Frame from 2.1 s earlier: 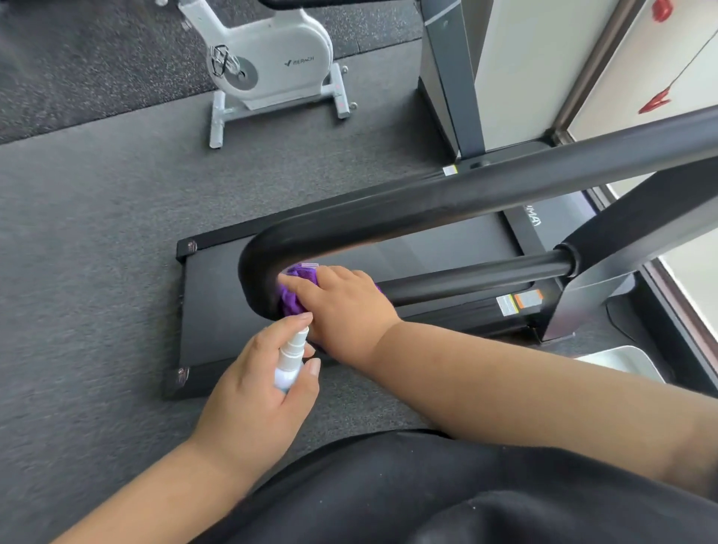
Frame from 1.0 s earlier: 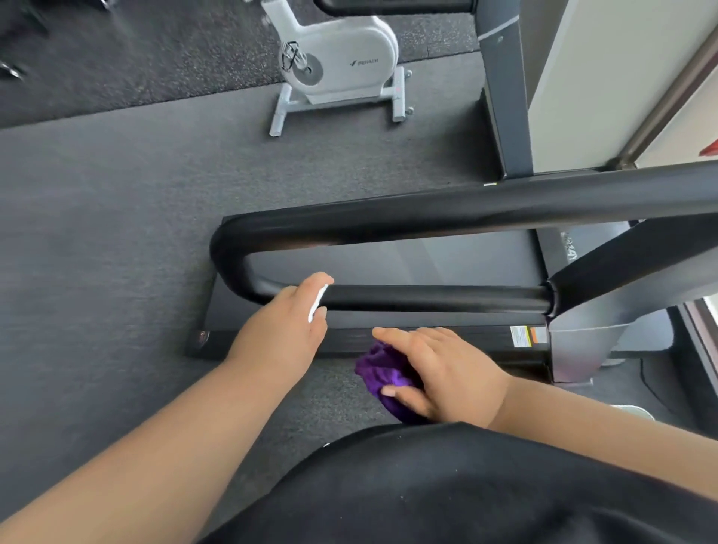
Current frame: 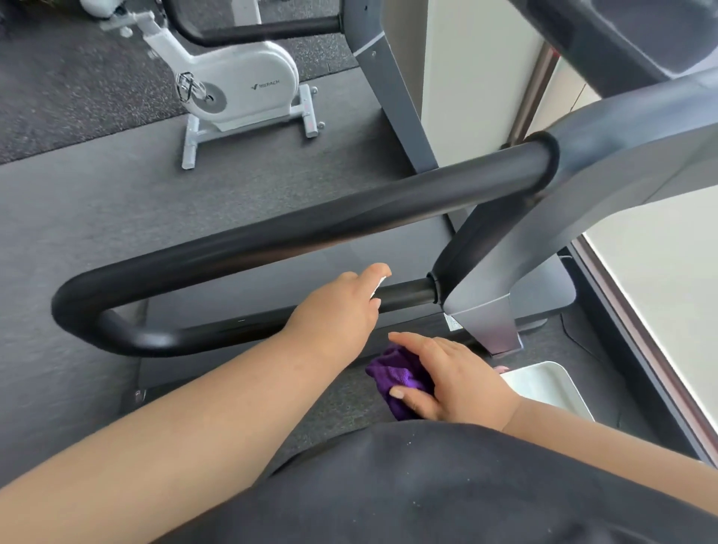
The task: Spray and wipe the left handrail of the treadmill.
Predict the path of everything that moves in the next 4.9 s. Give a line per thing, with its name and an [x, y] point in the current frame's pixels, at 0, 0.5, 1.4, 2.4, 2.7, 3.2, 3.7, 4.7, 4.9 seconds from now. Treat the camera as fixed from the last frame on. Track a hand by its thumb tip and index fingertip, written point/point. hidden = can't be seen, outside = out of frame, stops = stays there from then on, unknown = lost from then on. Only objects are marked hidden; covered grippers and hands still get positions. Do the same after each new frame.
small white spray bottle: [378, 287] [322, 316] [246, 382] [98, 404] [66, 413] [69, 417] [162, 398] [160, 403] [145, 407]
purple cloth: [397, 379] [393, 294] [348, 308] [181, 332] [206, 323] [164, 341] [273, 309] [299, 308] [180, 330]
left hand: [373, 295]/[380, 271] [336, 319]/[331, 283] [262, 381]/[257, 344] [116, 401]/[127, 363] [85, 412]/[96, 373] [89, 416]/[98, 377] [182, 400]/[194, 359] [179, 405]/[188, 362] [167, 406]/[176, 364]
right hand: [393, 390]/[392, 331] [395, 285]/[396, 249] [345, 304]/[354, 285] [183, 369]/[176, 318] [195, 328]/[201, 286] [152, 368]/[160, 317] [285, 347]/[276, 289] [301, 339]/[300, 281] [207, 360]/[184, 312]

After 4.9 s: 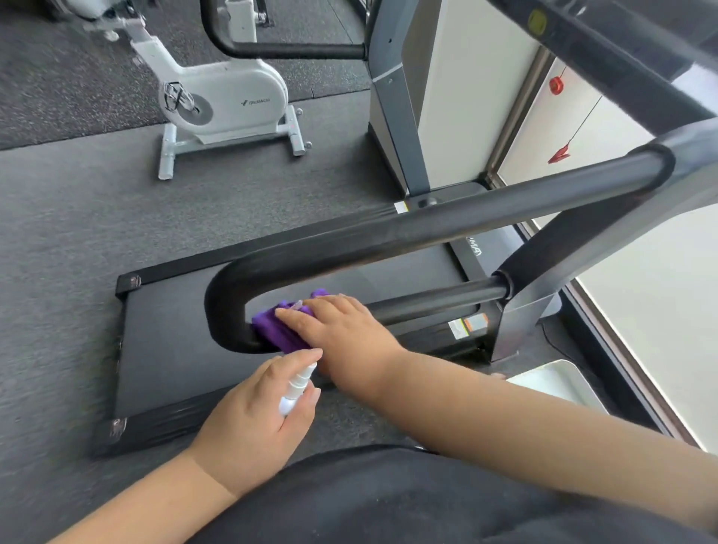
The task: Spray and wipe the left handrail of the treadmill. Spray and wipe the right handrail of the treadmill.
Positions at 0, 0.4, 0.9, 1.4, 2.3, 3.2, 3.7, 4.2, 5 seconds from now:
small white spray bottle: [293, 394] [325, 387] [351, 380] [358, 380] [279, 411] [425, 360] [422, 368] [144, 501] outside
purple cloth: [280, 324] [380, 304] [439, 311] [595, 165] [306, 231] [583, 175] [558, 279] [229, 470] outside
left hand: [315, 392]/[318, 350] [344, 391]/[349, 349] [368, 380]/[373, 340] [376, 384]/[379, 339] [302, 407]/[306, 374] [444, 370]/[449, 322] [441, 369]/[433, 326] [235, 482]/[167, 403] outside
right hand: [306, 355]/[285, 305] [393, 330]/[383, 282] [445, 332]/[450, 281] [597, 176]/[627, 121] [236, 292]/[231, 243] [576, 193]/[584, 158] [575, 273]/[567, 234] [244, 448]/[222, 384] outside

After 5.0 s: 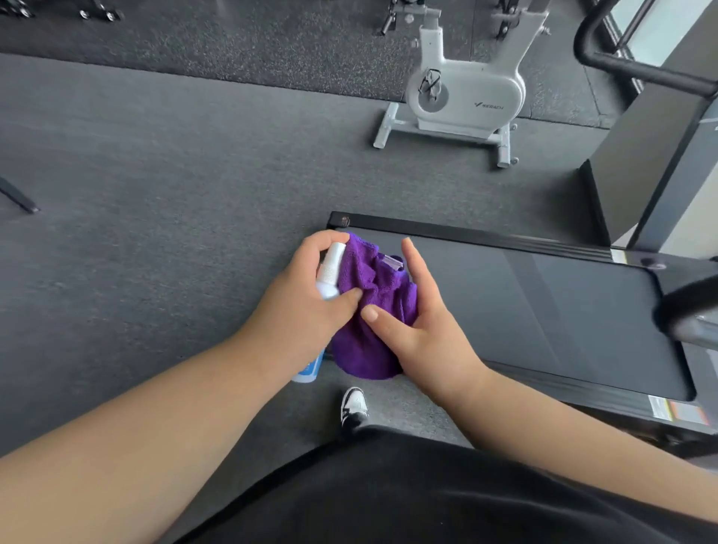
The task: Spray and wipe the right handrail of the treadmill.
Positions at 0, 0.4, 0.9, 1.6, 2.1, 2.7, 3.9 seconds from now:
small white spray bottle: [325, 292] [247, 163] [195, 104] [207, 8] outside outside outside
purple cloth: [372, 305] [314, 169] [264, 110] [250, 16] outside outside outside
left hand: [361, 292]/[353, 244] [276, 167]/[267, 126] [213, 111]/[210, 82] [219, 19]/outside outside outside outside
right hand: [364, 312]/[403, 243] [317, 164]/[321, 138] [267, 103]/[276, 84] [256, 12]/outside outside outside outside

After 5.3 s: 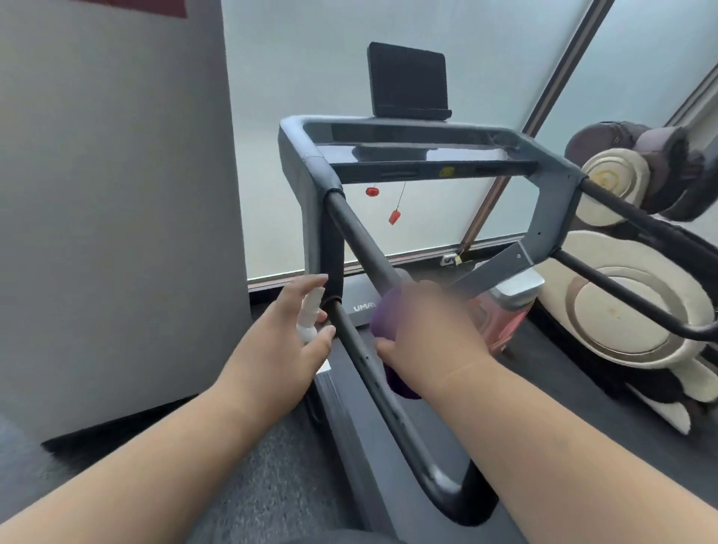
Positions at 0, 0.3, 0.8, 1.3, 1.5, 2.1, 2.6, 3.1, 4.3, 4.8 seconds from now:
small white spray bottle: [309, 322] [297, 334] [259, 259] [266, 242] [257, 240] [265, 231] [266, 243] [274, 253] [418, 472] [416, 506]
purple cloth: [388, 325] [376, 309] [326, 222] [334, 236] [323, 220] [322, 219] [334, 234] [331, 224] [452, 415] [465, 521]
left hand: [331, 331]/[329, 281] [321, 342]/[316, 295] [279, 271]/[279, 226] [283, 256]/[286, 215] [274, 254]/[275, 213] [283, 244]/[286, 206] [282, 255]/[285, 215] [294, 268]/[296, 224] [442, 486]/[457, 427] [439, 521]/[455, 462]
right hand: [372, 336]/[406, 289] [365, 303]/[384, 271] [315, 218]/[343, 187] [326, 239]/[351, 211] [314, 220]/[338, 192] [314, 220]/[336, 193] [322, 225]/[347, 197] [322, 223]/[345, 193] [433, 404]/[463, 358] [439, 524]/[498, 502]

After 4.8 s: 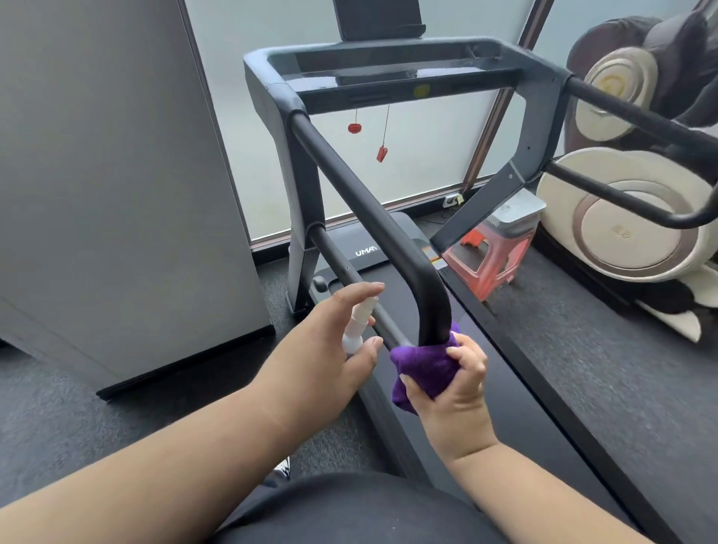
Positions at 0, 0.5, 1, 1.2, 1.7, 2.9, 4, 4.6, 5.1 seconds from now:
small white spray bottle: [356, 331] [361, 338] [365, 333] [350, 316] [293, 238] [284, 198] [372, 322] [292, 206] [290, 137]
purple cloth: [423, 369] [422, 299] [439, 343] [427, 277] [344, 218] [311, 165] [440, 383] [311, 260] [242, 219]
left hand: [380, 345]/[383, 292] [385, 352]/[392, 299] [390, 347]/[394, 296] [374, 329]/[374, 277] [314, 249]/[314, 206] [305, 211]/[305, 167] [394, 338]/[403, 288] [316, 224]/[316, 175] [299, 144]/[307, 119]
right hand: [404, 377]/[448, 349] [398, 312]/[446, 280] [422, 351]/[467, 330] [403, 285]/[452, 248] [330, 213]/[359, 185] [305, 167]/[323, 142] [420, 394]/[460, 376] [291, 279]/[330, 234] [218, 231]/[254, 192]

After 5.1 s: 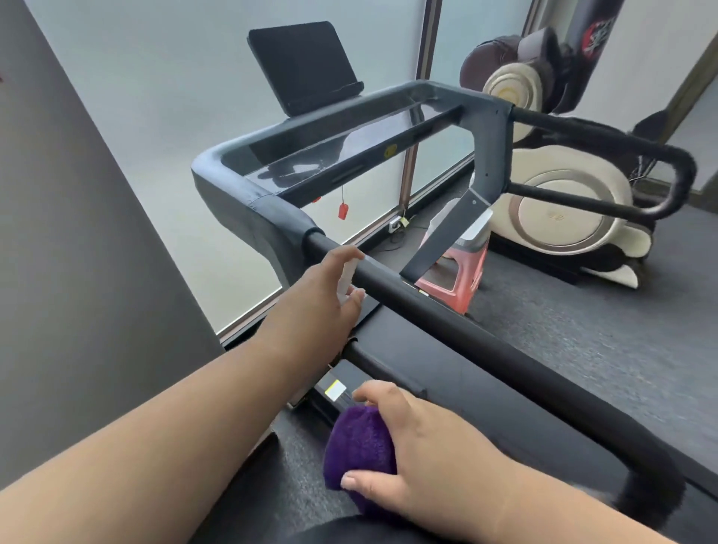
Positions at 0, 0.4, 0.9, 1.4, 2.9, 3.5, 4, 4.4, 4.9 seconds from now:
small white spray bottle: [344, 283] [357, 277] [451, 330] [522, 368] outside outside outside outside [487, 466]
purple cloth: [361, 451] [361, 443] [406, 470] [447, 498] [548, 421] [553, 424] [653, 530] [617, 460] [442, 361]
left hand: [360, 288]/[361, 255] [370, 281]/[369, 255] [461, 342]/[473, 308] [529, 388]/[547, 351] outside/[538, 491] outside/[613, 478] outside/[677, 511] outside/[669, 494] [516, 462]/[507, 400]
right hand: [339, 491]/[349, 394] [339, 475]/[359, 389] [384, 498]/[404, 421] [429, 523]/[444, 439] [531, 414]/[545, 370] [544, 417]/[539, 356] outside/[671, 475] [598, 464]/[605, 379] [423, 351]/[435, 305]

